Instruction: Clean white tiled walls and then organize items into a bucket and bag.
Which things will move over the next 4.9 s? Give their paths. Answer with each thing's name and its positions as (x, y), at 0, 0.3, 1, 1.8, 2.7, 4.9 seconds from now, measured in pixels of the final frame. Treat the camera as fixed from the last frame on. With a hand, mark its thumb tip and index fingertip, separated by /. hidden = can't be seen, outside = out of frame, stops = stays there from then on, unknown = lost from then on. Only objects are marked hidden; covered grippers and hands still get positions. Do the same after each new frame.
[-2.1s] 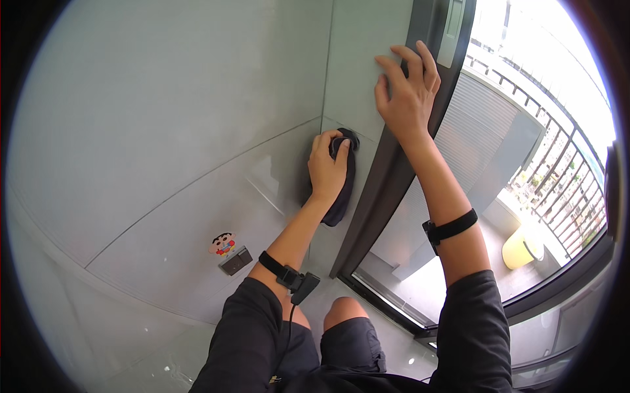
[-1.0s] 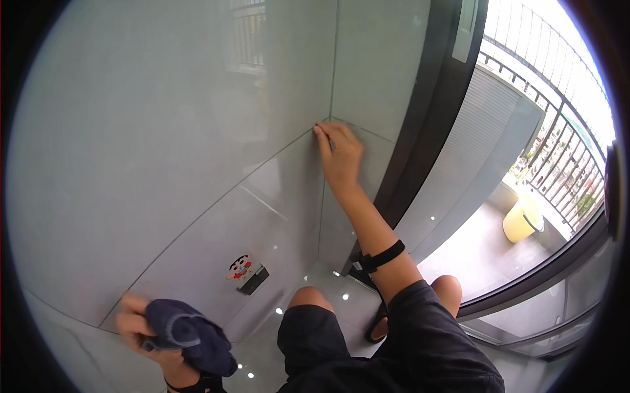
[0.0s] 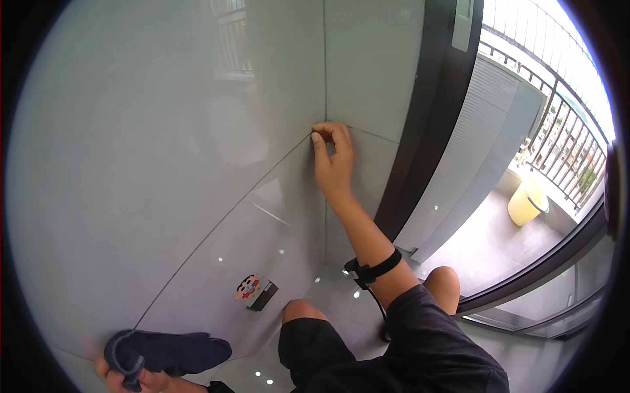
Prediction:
right hand: (319, 134)/(318, 130) (323, 135)/(320, 134) (333, 106)/(335, 110) (332, 103)/(333, 109) (331, 108)/(336, 110) (335, 118)/(334, 120)

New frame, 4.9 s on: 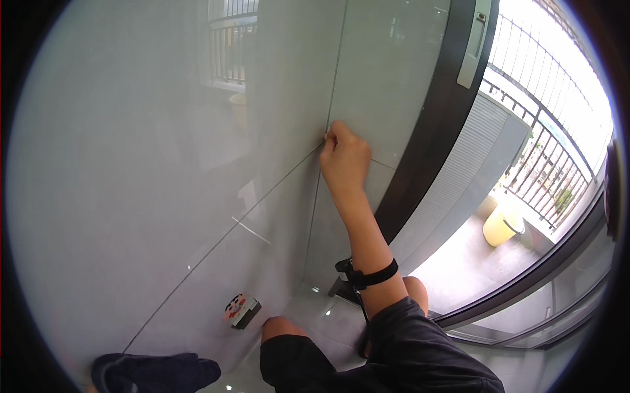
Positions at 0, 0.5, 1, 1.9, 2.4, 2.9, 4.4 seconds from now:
dark navy cleaning cloth: hidden (150, 373) (289, 308) (334, 193) (324, 67) (281, 99) (127, 210)
right hand: (332, 137)/(332, 140) (337, 163)/(339, 164) (306, 299)/(297, 280) (321, 214)/(317, 199) (282, 36)/outside (188, 54)/(180, 2) unknown

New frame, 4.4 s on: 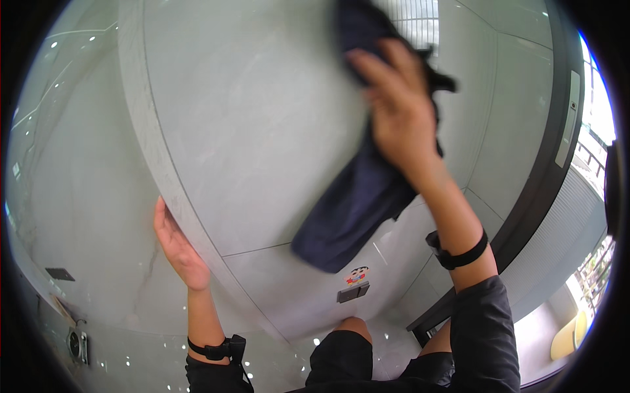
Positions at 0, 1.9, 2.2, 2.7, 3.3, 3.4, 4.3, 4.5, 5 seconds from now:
dark navy cleaning cloth: (379, 157) (305, 203) (361, 225) (322, 236) (379, 212) (382, 208) (251, 258) (331, 201) (267, 259)
left hand: (180, 257)/(158, 196) (186, 252)/(169, 191) (186, 247)/(167, 191) (177, 254)/(159, 196) (173, 257)/(159, 193) (174, 256)/(159, 193) (156, 255)/(161, 198) (173, 257)/(169, 200) (188, 248)/(168, 201)
right hand: (376, 87)/(358, 60) (282, 157)/(265, 148) (366, 182)/(360, 169) (312, 230)/(297, 223) (385, 167)/(380, 151) (383, 169)/(380, 153) (222, 270)/(210, 256) (331, 199)/(314, 181) (273, 262)/(254, 253)

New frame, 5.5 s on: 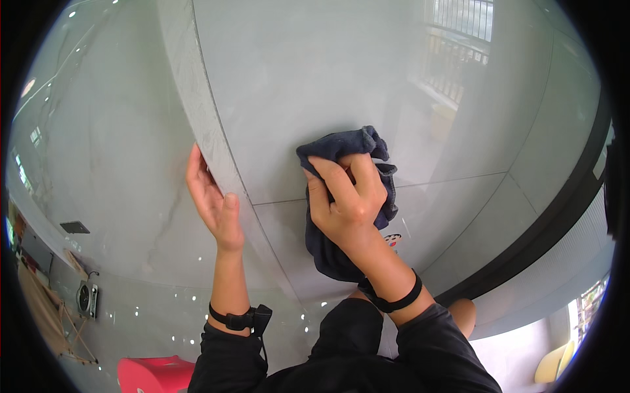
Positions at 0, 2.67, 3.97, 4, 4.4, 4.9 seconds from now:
dark navy cleaning cloth: (345, 192) (463, 256) (482, 235) (477, 239) (431, 286) (422, 277)
left hand: (227, 193)/(194, 144) (168, 162)/(152, 152) (496, 248)/(486, 217) (488, 252)/(478, 224) (435, 272)/(422, 271) (429, 267)/(426, 263)
right hand: (319, 175)/(319, 167) (463, 255)/(462, 243) (517, 231)/(528, 216) (518, 231)/(529, 216) (516, 226)/(522, 216) (519, 224)/(521, 215)

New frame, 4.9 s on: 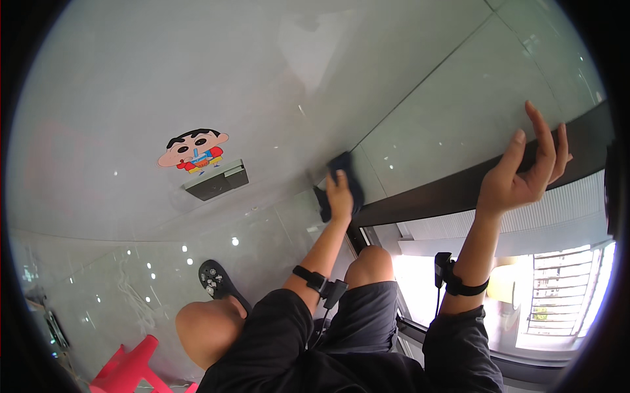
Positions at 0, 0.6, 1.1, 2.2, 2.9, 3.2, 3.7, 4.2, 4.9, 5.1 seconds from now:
dark navy cleaning cloth: (342, 185) (318, 191) (297, 195) (167, 244) (295, 287) (333, 248) (251, 182) (338, 193) (305, 226) (308, 237)
left hand: (350, 171)/(346, 164) (292, 176)/(305, 168) (269, 176)/(283, 165) (228, 189)/(210, 181) (291, 248)/(293, 229) (293, 241)/(279, 209) (267, 227)/(257, 198) (271, 244)/(252, 193) (268, 269)/(257, 227) (280, 276)/(279, 229)
right hand: (527, 136)/(533, 121) (526, 138)/(527, 126) (527, 139)/(529, 128) (524, 145)/(525, 128) (449, 237)/(470, 186) (339, 218)/(342, 187) (229, 190)/(230, 182) (320, 155)/(333, 140) (321, 198)/(313, 185) (320, 214)/(312, 197)

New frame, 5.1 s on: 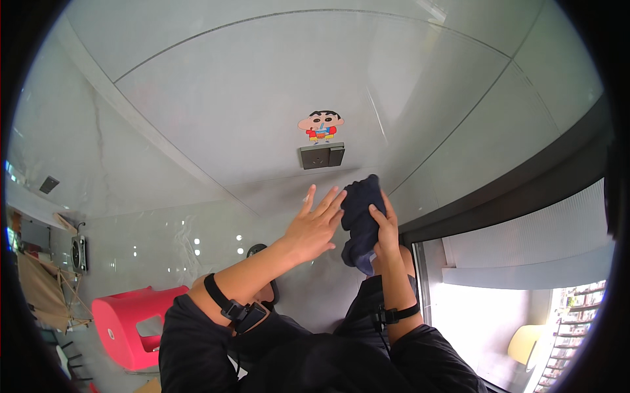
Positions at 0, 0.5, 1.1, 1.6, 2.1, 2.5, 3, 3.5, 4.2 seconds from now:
dark navy cleaning cloth: (361, 221) (310, 248) (325, 267) (325, 300) (319, 264) (306, 246) (314, 256) (276, 205) (276, 191)
left hand: (331, 248)/(341, 207) (323, 257)/(348, 248) (338, 283)/(351, 286) (320, 299)/(341, 291) (315, 266)/(295, 241) (319, 257)/(313, 239) (198, 237)/(189, 210) (168, 102)/(116, 100) (173, 109)/(115, 104)
right hand: (375, 203)/(371, 191) (366, 234)/(356, 223) (346, 252)/(344, 252) (339, 254)/(337, 233) (339, 243)/(328, 244) (330, 239)/(308, 236) (317, 227)/(295, 227) (287, 176)/(295, 179) (289, 176)/(294, 184)

